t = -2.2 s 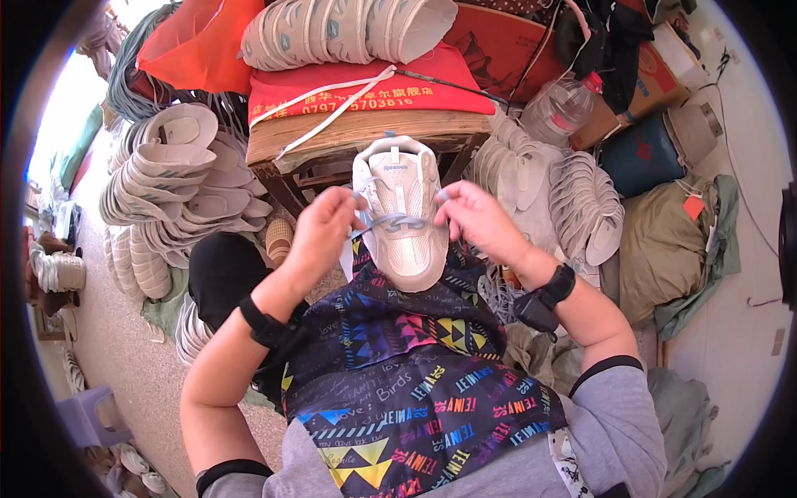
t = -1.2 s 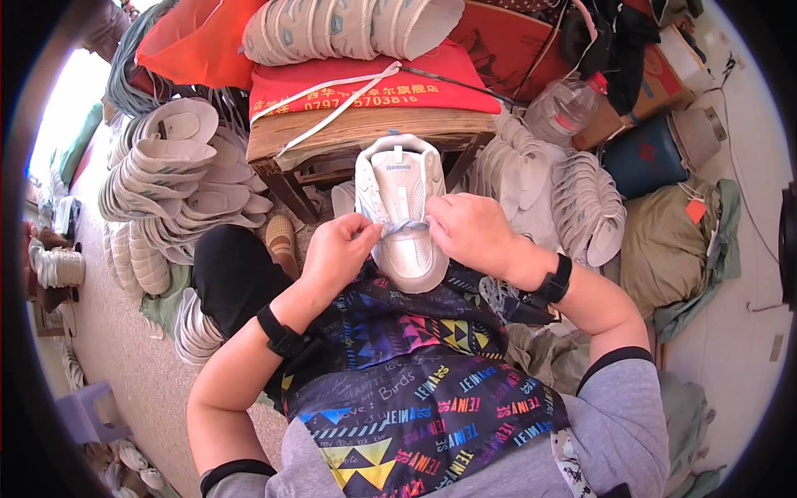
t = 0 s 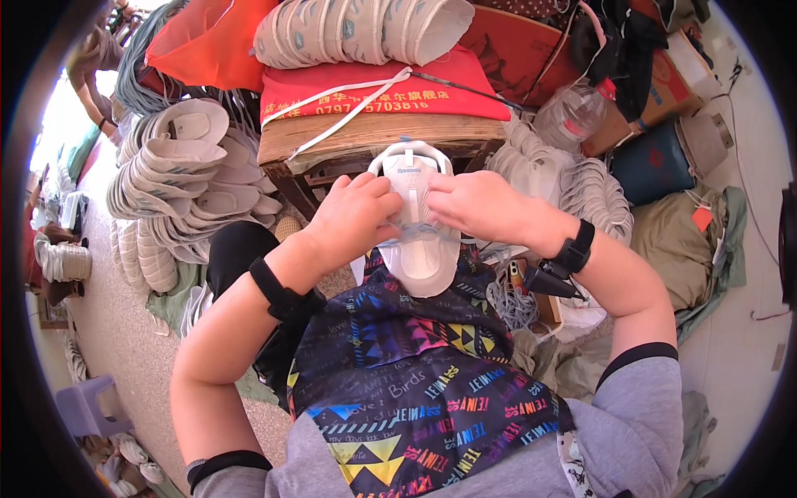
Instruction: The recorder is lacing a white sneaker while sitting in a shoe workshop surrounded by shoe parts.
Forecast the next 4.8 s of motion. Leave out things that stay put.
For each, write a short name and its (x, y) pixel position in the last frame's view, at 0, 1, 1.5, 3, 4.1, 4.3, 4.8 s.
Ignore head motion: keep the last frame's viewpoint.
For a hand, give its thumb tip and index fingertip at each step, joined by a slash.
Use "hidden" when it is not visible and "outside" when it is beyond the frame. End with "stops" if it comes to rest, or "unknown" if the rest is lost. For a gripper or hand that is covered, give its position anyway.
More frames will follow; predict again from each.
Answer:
light blue shoelace: (418, 230) (405, 223) (401, 226) (408, 222) (408, 229) (403, 222) (407, 209)
left hand: (387, 232)/(389, 216) (387, 174)/(390, 159) (393, 153)/(392, 132) (344, 152)/(361, 201) (366, 237)/(360, 242) (346, 206)/(343, 227) (318, 58)/(312, 132)
right hand: (444, 221)/(442, 208) (421, 180)/(417, 177) (408, 135)/(398, 127) (461, 205)/(457, 191) (468, 226)/(472, 216) (470, 216)/(472, 206) (437, 306)/(424, 292)

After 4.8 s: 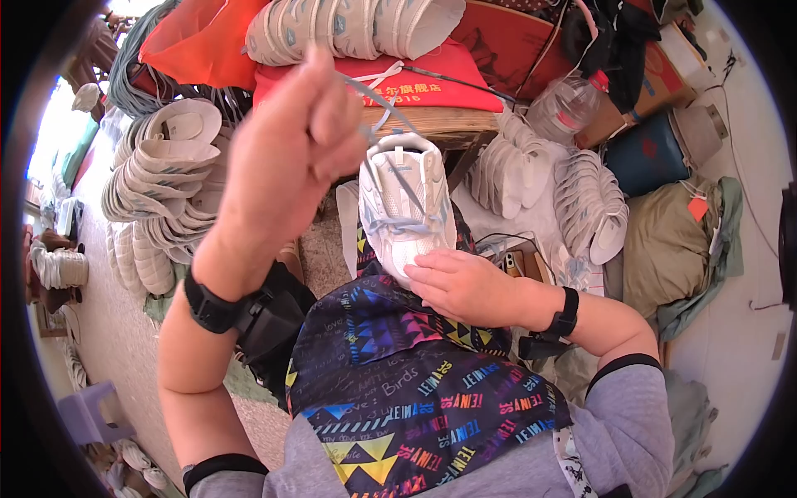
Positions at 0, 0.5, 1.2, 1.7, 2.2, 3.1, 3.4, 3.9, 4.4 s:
light blue shoelace: (398, 199) (385, 176) (388, 165) (383, 171) (403, 200) (419, 205) (418, 205) (417, 212) (408, 217)
left hand: (307, 51)/(301, 124) (289, 44)/(336, 118) (312, 56)/(362, 125) (277, 63)/(321, 127) (286, 162)/(301, 162) (382, 223)/(383, 214) (260, 155)/(275, 180) (148, 190)/(150, 186) (229, 168)/(243, 159)
right hand: (432, 299)/(419, 286) (409, 240)/(406, 219) (388, 214)/(395, 188) (387, 198)/(380, 181) (471, 130)/(456, 124) (592, 95)/(586, 82) (621, 93)/(615, 81) (703, 150)/(700, 142) (565, 153)/(560, 145)

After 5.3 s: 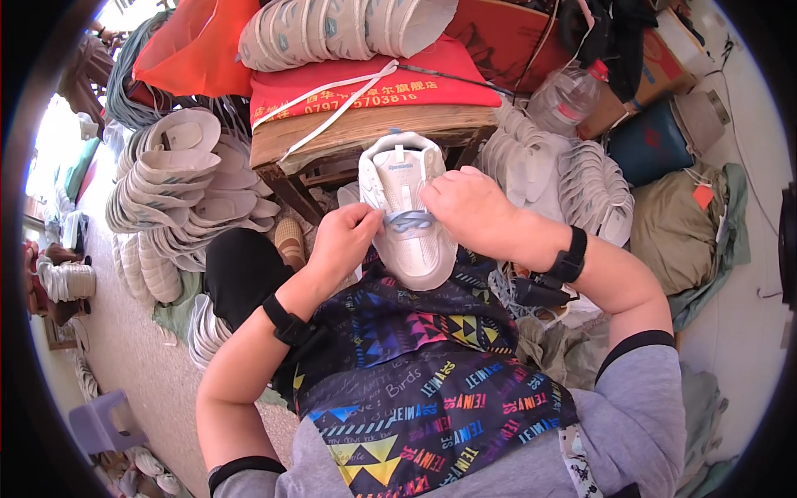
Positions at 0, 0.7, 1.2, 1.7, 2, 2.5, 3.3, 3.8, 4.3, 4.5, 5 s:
light blue shoelace: (408, 220) (410, 219) (423, 219) (408, 213) stops
left hand: (378, 213)/(378, 226) (376, 216)/(375, 205) (433, 201)/(438, 209) (246, 120)/(262, 118) (114, 210)/(118, 204) (345, 185)/(354, 183) (166, 212)/(174, 201) (137, 230)/(142, 217) (183, 190)/(176, 173) (278, 190)/(276, 169) (368, 208)/(370, 210)
right hand: (441, 208)/(438, 202) (445, 204)/(444, 193) (415, 136)/(411, 147) (464, 111)/(449, 118) (687, 88)/(686, 82) (457, 198)/(454, 191) (445, 221)/(442, 208) (446, 216)/(447, 202) (532, 120)/(520, 133) (598, 95)/(584, 104) (471, 171)/(463, 184)

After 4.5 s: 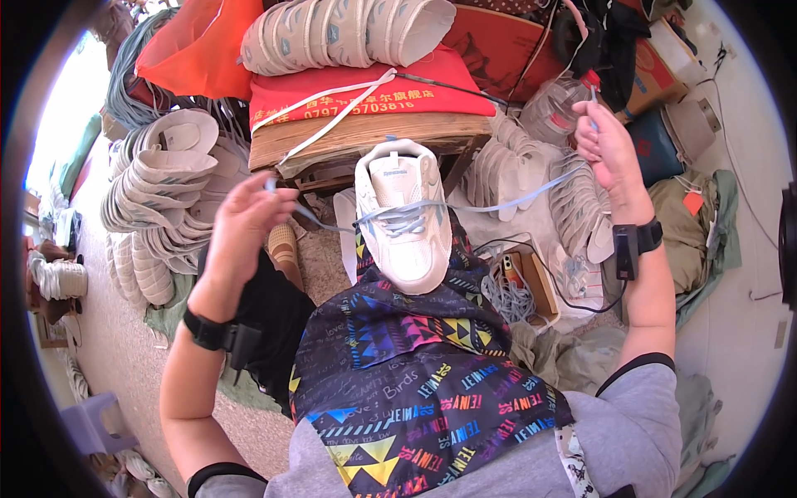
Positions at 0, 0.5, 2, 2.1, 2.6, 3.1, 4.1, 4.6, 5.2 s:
light blue shoelace: (402, 213) (402, 216) (404, 219) (402, 218) (396, 216) (388, 223) (403, 218) (411, 218) (403, 221)
left hand: (276, 193)/(274, 173) (363, 214)/(366, 216) (366, 218)/(369, 200) (368, 218)/(367, 205) (382, 175)/(382, 188) (334, 175)/(346, 173) (378, 208)/(373, 202) (384, 209)/(386, 203) (386, 205)/(381, 198)
right hand: (589, 104)/(575, 113) (464, 178)/(457, 190) (442, 198)/(426, 180) (440, 204)/(433, 188) (400, 179)/(403, 184) (408, 196)/(405, 188) (372, 171)/(371, 159) (403, 176)/(405, 167) (418, 204)/(419, 189)

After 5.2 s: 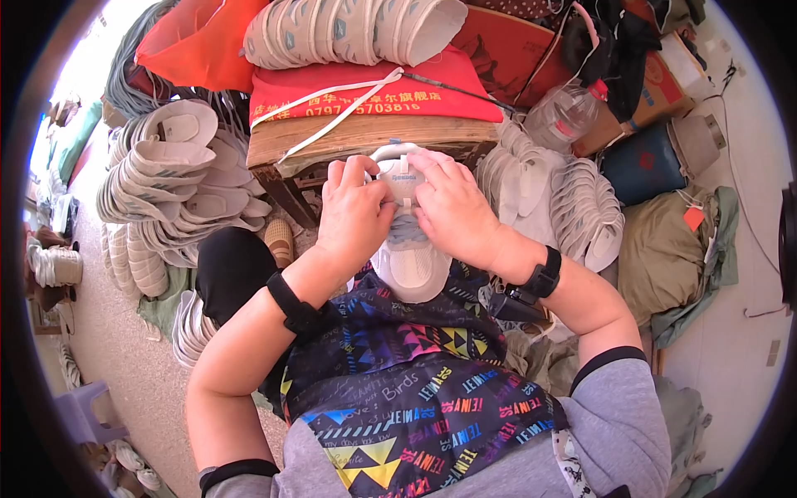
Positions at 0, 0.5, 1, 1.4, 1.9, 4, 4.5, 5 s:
left hand: (388, 208)/(384, 202) (391, 204)/(385, 202) (235, 139)/(228, 133) (356, 215)/(356, 207) (384, 227)/(368, 244) (219, 178)/(222, 156) (389, 212)/(384, 204) (388, 207)/(380, 200)
right hand: (421, 209)/(423, 194) (424, 206)/(423, 193) (608, 148)/(611, 153) (422, 201)/(420, 186) (447, 199)/(444, 188) (435, 198)/(437, 190) (420, 201)/(423, 188) (435, 198)/(437, 185)

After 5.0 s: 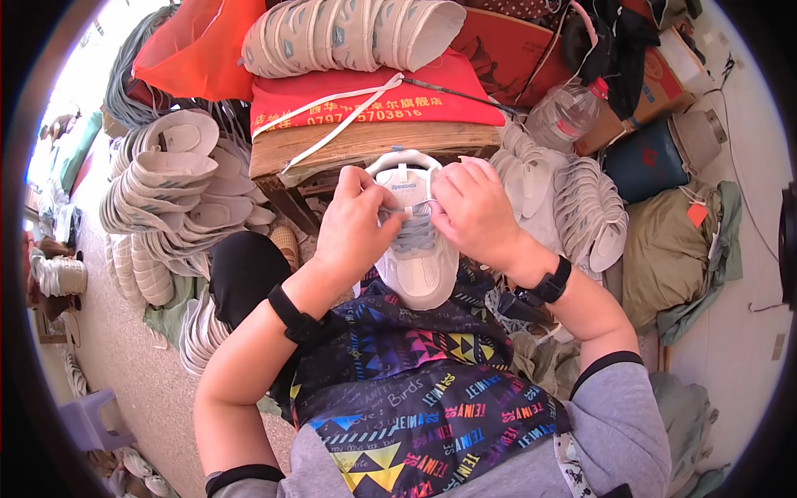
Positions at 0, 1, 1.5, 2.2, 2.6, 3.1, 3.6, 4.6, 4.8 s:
left hand: (392, 216)/(383, 209) (390, 221)/(384, 213) (388, 240)/(397, 226) (377, 223)/(370, 221) (379, 227)/(369, 220) (381, 210)/(386, 226) (373, 207)/(374, 184) (370, 219)/(363, 236) (334, 198)/(336, 216)
right hand: (438, 205)/(440, 193) (426, 209)/(437, 214) (443, 210)/(444, 206) (422, 213)/(427, 203) (432, 216)/(430, 209) (426, 203)/(429, 200) (426, 207)/(429, 195) (418, 212)/(427, 213) (413, 206)/(420, 206)

